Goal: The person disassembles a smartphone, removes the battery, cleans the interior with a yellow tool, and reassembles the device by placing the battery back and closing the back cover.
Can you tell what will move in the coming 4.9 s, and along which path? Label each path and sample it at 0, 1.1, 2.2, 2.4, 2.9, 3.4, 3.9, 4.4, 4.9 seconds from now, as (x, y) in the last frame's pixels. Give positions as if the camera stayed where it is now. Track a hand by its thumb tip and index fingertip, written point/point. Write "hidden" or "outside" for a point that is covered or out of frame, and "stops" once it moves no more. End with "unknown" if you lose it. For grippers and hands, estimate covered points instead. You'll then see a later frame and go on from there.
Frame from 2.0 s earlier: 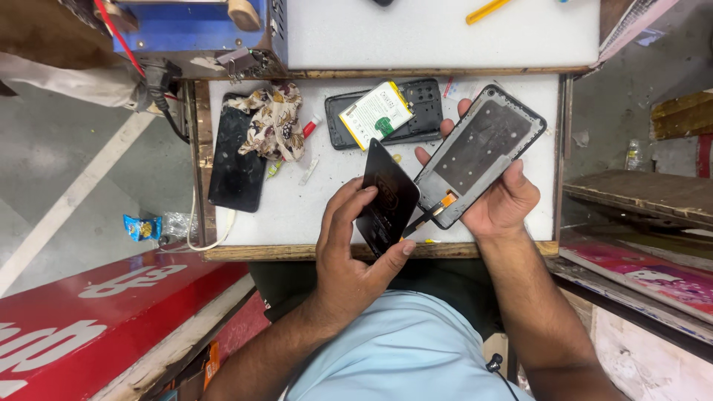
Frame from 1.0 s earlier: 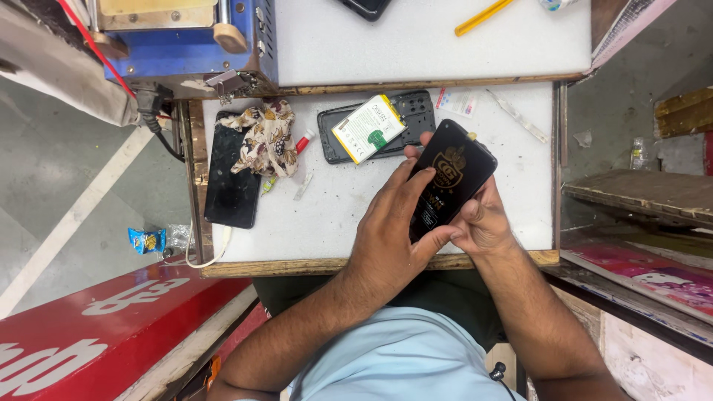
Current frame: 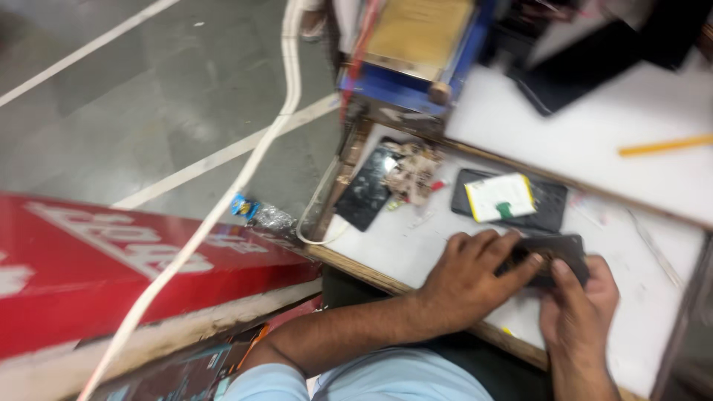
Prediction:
opened smartphone body: (543, 265) (577, 285) (569, 289) (568, 289) (559, 288) (555, 291) (548, 292) stops
left hand: (515, 286)/(537, 251) (514, 312)/(530, 304) (554, 284)/(571, 264) (554, 283)/(570, 263) (547, 281)/(563, 262) (543, 284)/(558, 265) (524, 284)/(550, 266) (543, 276)/(554, 254) (554, 256)/(554, 230)
right hand: (560, 264)/(569, 268) (615, 268)/(616, 234) (598, 266)/(580, 226) (596, 267)/(578, 226) (583, 260)/(566, 225) (582, 260)/(561, 226) (582, 263)/(557, 228) (581, 267)/(551, 232) (574, 271)/(547, 237)

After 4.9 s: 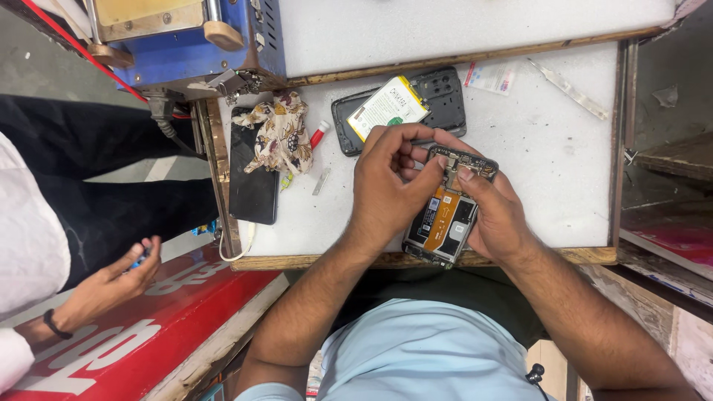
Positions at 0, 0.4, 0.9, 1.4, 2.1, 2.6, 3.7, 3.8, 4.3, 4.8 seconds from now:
opened smartphone body: (449, 206) (469, 190) (471, 183) (478, 179) (470, 184) (440, 204) (443, 206) (443, 206) (429, 206) (410, 218)
white and yellow phone battery: (388, 110) (398, 110) (374, 192) (461, 191) (455, 202) (432, 222) (434, 225) (434, 225) (424, 225) (408, 237)
left hand: (441, 162)/(432, 135) (402, 144)/(393, 96) (395, 214)/(388, 169) (463, 230)/(452, 190) (448, 217)/(437, 178) (438, 229)/(422, 204) (441, 232)/(422, 208) (441, 231)/(422, 208) (428, 232)/(414, 209) (422, 206)/(404, 189)
right hand: (465, 170)/(438, 139) (504, 144)/(477, 108) (513, 145)/(490, 105) (512, 156)/(493, 107) (503, 153)/(477, 111) (460, 199)/(453, 167) (462, 197)/(458, 175) (462, 197)/(460, 175) (453, 225)/(448, 180) (440, 235)/(429, 188)

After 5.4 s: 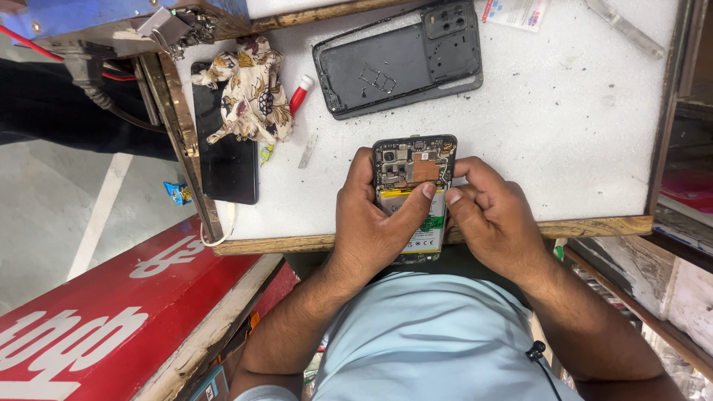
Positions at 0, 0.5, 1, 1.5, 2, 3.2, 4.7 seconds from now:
opened smartphone body: (412, 198) (413, 205) (412, 205) (429, 207) (441, 176) (453, 156) (458, 156)
white and yellow phone battery: (412, 219) (412, 226) (407, 227) (420, 229) (428, 198) (440, 174) (442, 171)
red charging cable: (33, 45) (33, 45) (33, 45) (33, 45) (33, 45) (116, 169) (166, 259)
left hand: (427, 186)/(407, 171) (426, 191)/(412, 172) (428, 196)/(407, 169) (436, 205)/(418, 160) (54, 125)/(54, 121) (146, 166)/(139, 171) (378, 256)/(375, 231)
right hand: (452, 191)/(439, 182) (453, 194)/(435, 189) (443, 213)/(439, 197) (460, 200)/(451, 174) (473, 163)/(460, 135) (490, 140)/(480, 114) (503, 144)/(489, 111)

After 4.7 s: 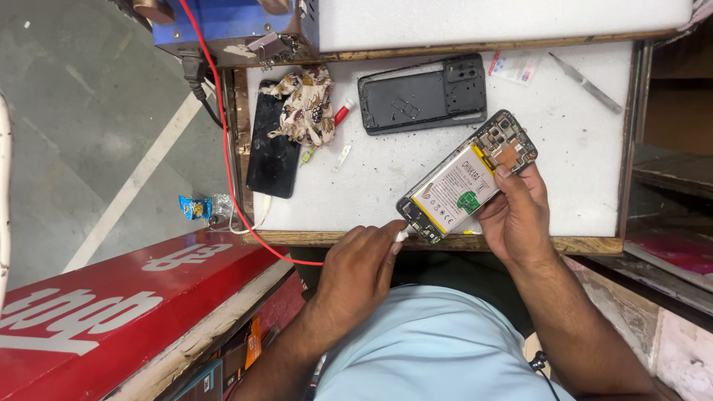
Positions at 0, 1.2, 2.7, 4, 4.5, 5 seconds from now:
opened smartphone body: (468, 178) (458, 183) (377, 151) (384, 154) (378, 151) (382, 181)
black display panel with gold logo: hidden hidden (376, 149) (384, 151) (378, 149) (382, 178)
red charging cable: (241, 217) (244, 185) (245, 186) (237, 191) (233, 195) (230, 238)
left hand: (400, 248)/(400, 225) (398, 221)/(386, 197) (338, 140)/(395, 129) (343, 142)/(402, 134) (343, 138)/(397, 132) (350, 156)/(404, 151)
right hand: (504, 170)/(494, 146) (490, 181)/(482, 163) (452, 238)/(439, 194) (398, 218)/(395, 192) (438, 191)/(425, 171) (476, 200)/(465, 187)

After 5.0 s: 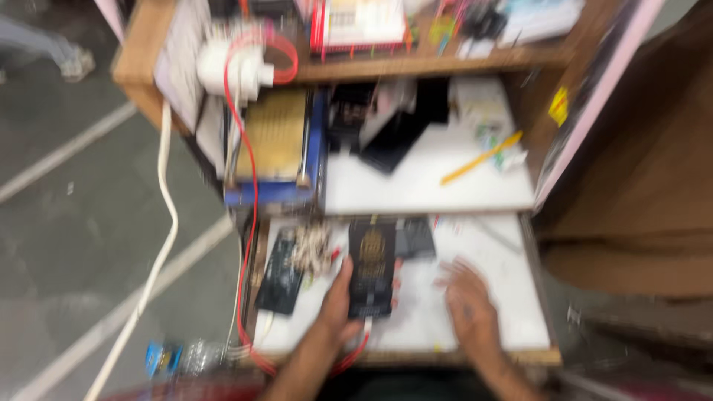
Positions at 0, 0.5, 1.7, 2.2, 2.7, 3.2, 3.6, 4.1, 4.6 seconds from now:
opened smartphone body: (371, 271) (393, 241) (400, 244) (400, 244) (399, 244) (401, 245) (431, 269) (445, 277) (444, 283)
black display panel with gold logo: (371, 268) (393, 239) (400, 243) (400, 243) (399, 243) (401, 244) hidden hidden hidden
white and yellow phone battery: hidden hidden hidden hidden hidden hidden (421, 269) (432, 282) (431, 289)
red charging cable: (242, 317) (252, 282) (260, 278) (260, 279) (258, 280) (262, 279) (254, 283) stops
crumpled patterned cloth: (315, 250) (315, 250) (315, 250) (315, 250) (315, 250) (315, 250) (315, 250) (314, 205) (291, 212)
small red screwdriver: (335, 255) (335, 255) (335, 255) (335, 255) (335, 255) (335, 255) (335, 255) (335, 255) (338, 226)
left hand: (346, 250)/(388, 247) (359, 225)/(411, 219) (366, 232)/(416, 228) (366, 231)/(414, 227) (365, 231)/(413, 226) (369, 232)/(416, 228) (441, 301)/(440, 253) (353, 242)/(339, 210) (321, 245)/(319, 224)
right hand: (448, 287)/(438, 276) (476, 263)/(479, 261) (508, 258)/(500, 269) (507, 256)/(501, 261) (508, 256)/(501, 263) (512, 259)/(502, 253) (474, 271)/(456, 250) (467, 275)/(461, 263) (471, 281)/(464, 270)

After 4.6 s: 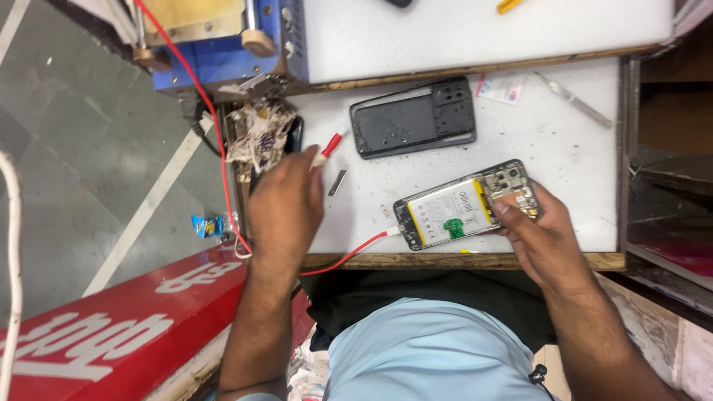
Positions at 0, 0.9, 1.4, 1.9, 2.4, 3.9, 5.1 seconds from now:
black phone midframe with camera cover: (414, 118) (414, 118) (422, 125) (399, 143) (384, 156) (450, 175) (422, 206)
small red screwdriver: (328, 150) (333, 129) stops
left hand: (315, 171)/(308, 145) (376, 161)/(377, 142) (388, 170)/(380, 153) (343, 152)/(346, 153) (377, 198)/(370, 171) (404, 225)/(425, 216) (387, 184)/(397, 189)
right hand: (500, 204)/(492, 188) (505, 209)/(495, 192) (504, 207)/(494, 189) (505, 207)/(496, 190) (501, 204)/(492, 183) (474, 198)/(460, 185) (441, 258)/(428, 232)

